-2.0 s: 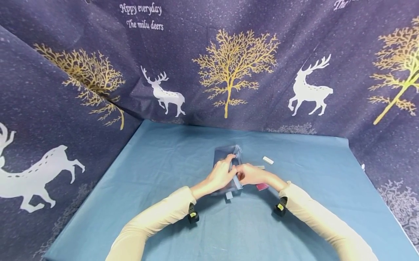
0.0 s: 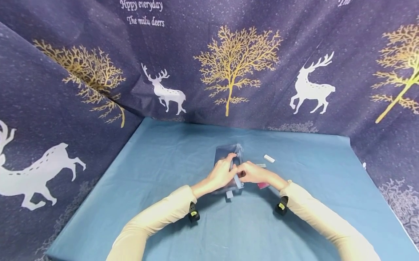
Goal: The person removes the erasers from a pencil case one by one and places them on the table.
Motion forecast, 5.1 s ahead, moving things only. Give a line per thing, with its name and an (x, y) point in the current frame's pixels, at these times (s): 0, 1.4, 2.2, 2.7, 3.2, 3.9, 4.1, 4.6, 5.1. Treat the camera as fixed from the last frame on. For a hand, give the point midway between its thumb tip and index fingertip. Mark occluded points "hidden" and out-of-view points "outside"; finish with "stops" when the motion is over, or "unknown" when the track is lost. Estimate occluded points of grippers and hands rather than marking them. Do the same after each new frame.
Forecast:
reddish-brown eraser: hidden (242, 174) (246, 174) (248, 174) (252, 175) (255, 174) (255, 174) (257, 174) (262, 175)
right hand: (237, 181) (245, 174) (249, 174) (252, 174) (256, 174) (259, 173) (260, 174) (262, 174) (266, 175)

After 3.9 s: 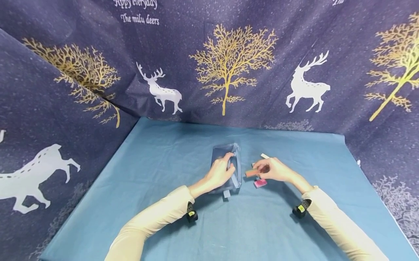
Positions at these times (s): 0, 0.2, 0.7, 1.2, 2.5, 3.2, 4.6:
reddish-brown eraser: (251, 173) (252, 173) (254, 173) (259, 174) (264, 176) (270, 177) (275, 184)
right hand: (255, 172) (257, 172) (259, 173) (263, 174) (269, 177) (274, 177) (278, 182)

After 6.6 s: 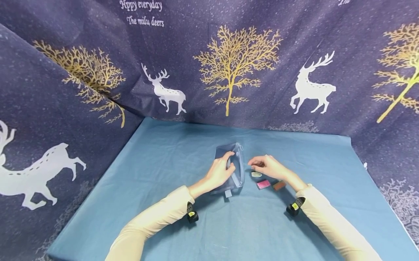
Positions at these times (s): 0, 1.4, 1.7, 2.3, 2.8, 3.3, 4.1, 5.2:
right hand: (250, 166) (234, 167) (232, 165) (232, 169) (232, 170) (233, 171) (233, 174) (236, 171)

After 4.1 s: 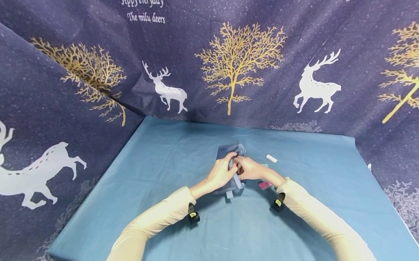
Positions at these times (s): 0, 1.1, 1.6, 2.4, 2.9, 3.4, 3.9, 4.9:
tan eraser: hidden (240, 170) (244, 170) (247, 169) (251, 168) (255, 168) (260, 166) (265, 164)
right hand: (234, 174) (238, 172) (243, 171) (246, 170) (250, 169) (254, 168) (259, 167) (264, 165)

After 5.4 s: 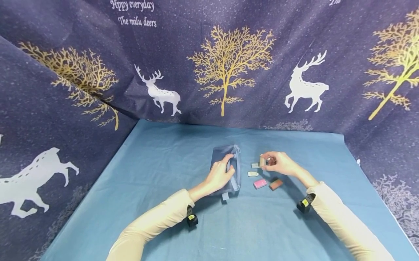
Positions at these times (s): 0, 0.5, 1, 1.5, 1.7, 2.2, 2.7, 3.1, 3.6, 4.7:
tan eraser: (263, 162) (265, 162) (268, 162) (272, 161) (273, 161) (275, 160) stops
right hand: (261, 163) (264, 162) (267, 162) (270, 162) (272, 162) (276, 160) (276, 160) (275, 157) (271, 157) (266, 157)

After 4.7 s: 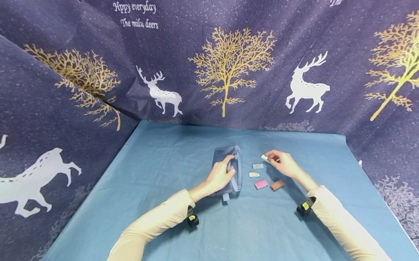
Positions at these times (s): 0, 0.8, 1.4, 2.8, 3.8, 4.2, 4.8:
right hand: (267, 158) (261, 161) (253, 166) (242, 170) (236, 173) (233, 176) (234, 180)

